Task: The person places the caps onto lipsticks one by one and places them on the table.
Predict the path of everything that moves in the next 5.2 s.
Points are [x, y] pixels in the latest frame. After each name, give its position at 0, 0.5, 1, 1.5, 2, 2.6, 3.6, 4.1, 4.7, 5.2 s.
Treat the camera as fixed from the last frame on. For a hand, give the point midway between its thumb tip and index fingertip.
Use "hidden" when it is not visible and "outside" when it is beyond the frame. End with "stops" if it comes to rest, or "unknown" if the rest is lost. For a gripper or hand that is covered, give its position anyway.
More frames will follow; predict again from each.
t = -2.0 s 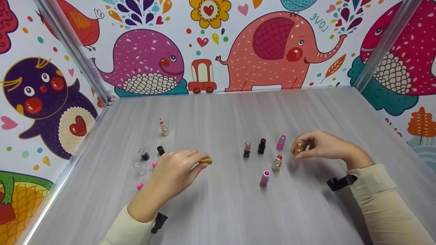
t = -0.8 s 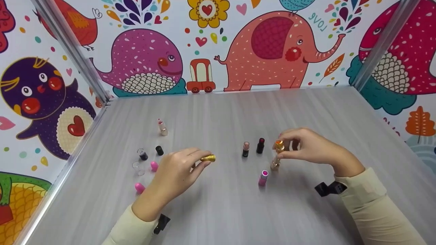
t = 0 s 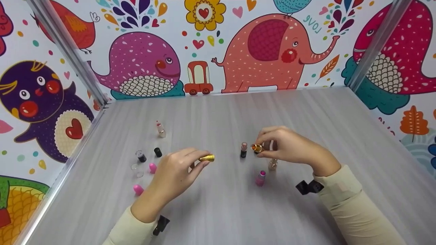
gold lipstick cap: [207, 158] [206, 157] [208, 157] [213, 158] [219, 161] [223, 164] [226, 166] [228, 169] stops
gold lipstick base: [258, 148] [253, 151] [247, 151] [240, 157] [235, 161] [237, 163] [240, 164] stops
left hand: [210, 163] [209, 162] [209, 163] [215, 163] [221, 166] [225, 169] [228, 172] stops
right hand: [255, 159] [251, 160] [246, 159] [240, 166] [237, 169] [237, 171] [236, 173] stops

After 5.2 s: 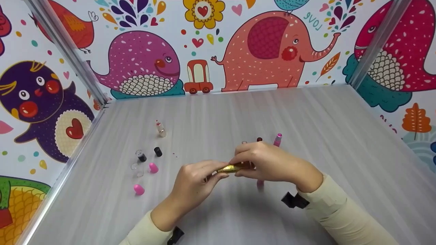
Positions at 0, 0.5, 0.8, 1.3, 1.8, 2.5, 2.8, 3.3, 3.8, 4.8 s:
gold lipstick cap: [227, 169] [219, 161] [216, 159] [207, 152] [190, 140] [184, 112] [185, 111] [186, 109] [187, 117] hidden
gold lipstick base: [240, 166] [233, 158] [230, 156] [220, 149] [205, 137] [197, 111] [195, 111] [194, 113] [192, 121] hidden
left hand: [228, 174] [221, 166] [219, 163] [209, 157] [194, 145] [188, 116] [188, 115] [190, 114] [189, 120] [177, 125]
right hand: [233, 175] [239, 164] [243, 151] [253, 136] [262, 135] [274, 135] [277, 138] [275, 146] [275, 148] [275, 149]

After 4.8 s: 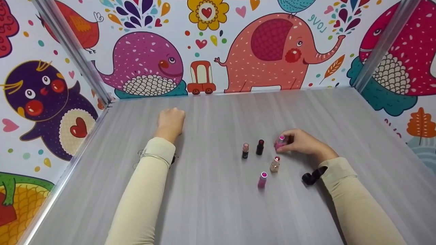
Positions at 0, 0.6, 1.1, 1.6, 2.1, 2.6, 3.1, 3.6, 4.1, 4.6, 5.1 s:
left hand: [179, 126] [177, 128] [176, 127] [169, 121] [158, 148] [156, 164] [157, 169] stops

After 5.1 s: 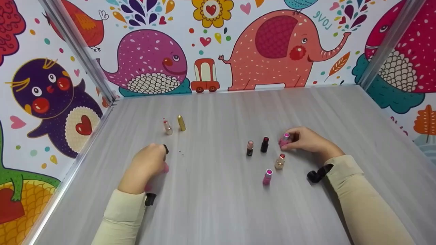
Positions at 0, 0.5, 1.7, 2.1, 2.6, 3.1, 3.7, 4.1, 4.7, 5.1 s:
pink lipstick cap: [166, 168] [167, 149] [188, 136] [196, 140] [200, 143] stops
pink lipstick base: [285, 140] [285, 140] [285, 140] [285, 140] [285, 140] [285, 140] [290, 132] [290, 127] [285, 126] [279, 129]
left hand: [162, 168] [170, 152] [188, 139] [196, 144] [200, 146] stops
right hand: [282, 149] [281, 149] [281, 149] [282, 149] [282, 149] [282, 149] [285, 143] [285, 137] [280, 136] [277, 138]

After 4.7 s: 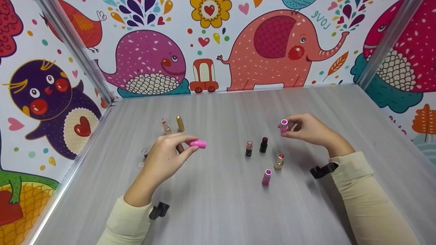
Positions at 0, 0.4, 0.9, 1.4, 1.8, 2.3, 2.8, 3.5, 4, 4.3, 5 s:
pink lipstick cap: [198, 144] [199, 145] [199, 145] [200, 146] [200, 146] [200, 146] [201, 146] [204, 147] [214, 153] [221, 157] [228, 162]
pink lipstick base: [284, 127] [278, 129] [272, 135] [267, 139] [263, 141] [263, 142] [261, 144] [257, 148] [252, 155] [248, 160] [246, 163]
left hand: [198, 147] [199, 148] [200, 148] [201, 149] [201, 149] [201, 149] [201, 150] [205, 152] [214, 157] [221, 162] [227, 166]
right hand: [279, 136] [276, 138] [271, 142] [266, 146] [263, 149] [263, 150] [260, 153] [257, 157] [252, 164] [249, 168] [247, 172]

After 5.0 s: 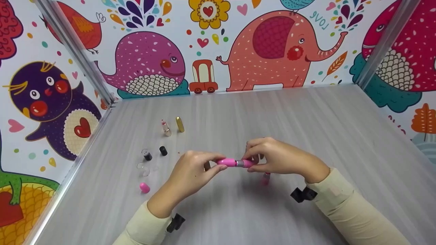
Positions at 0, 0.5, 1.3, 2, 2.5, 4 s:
pink lipstick cap: [228, 162] [231, 167] [231, 168] [230, 168] [228, 161] [196, 131]
pink lipstick base: [245, 163] [244, 167] [243, 168] [243, 167] [241, 162] [210, 133]
left hand: [226, 166] [231, 170] [231, 172] [232, 172] [229, 166] [198, 135]
right hand: [246, 172] [243, 175] [240, 176] [238, 175] [235, 169] [270, 125]

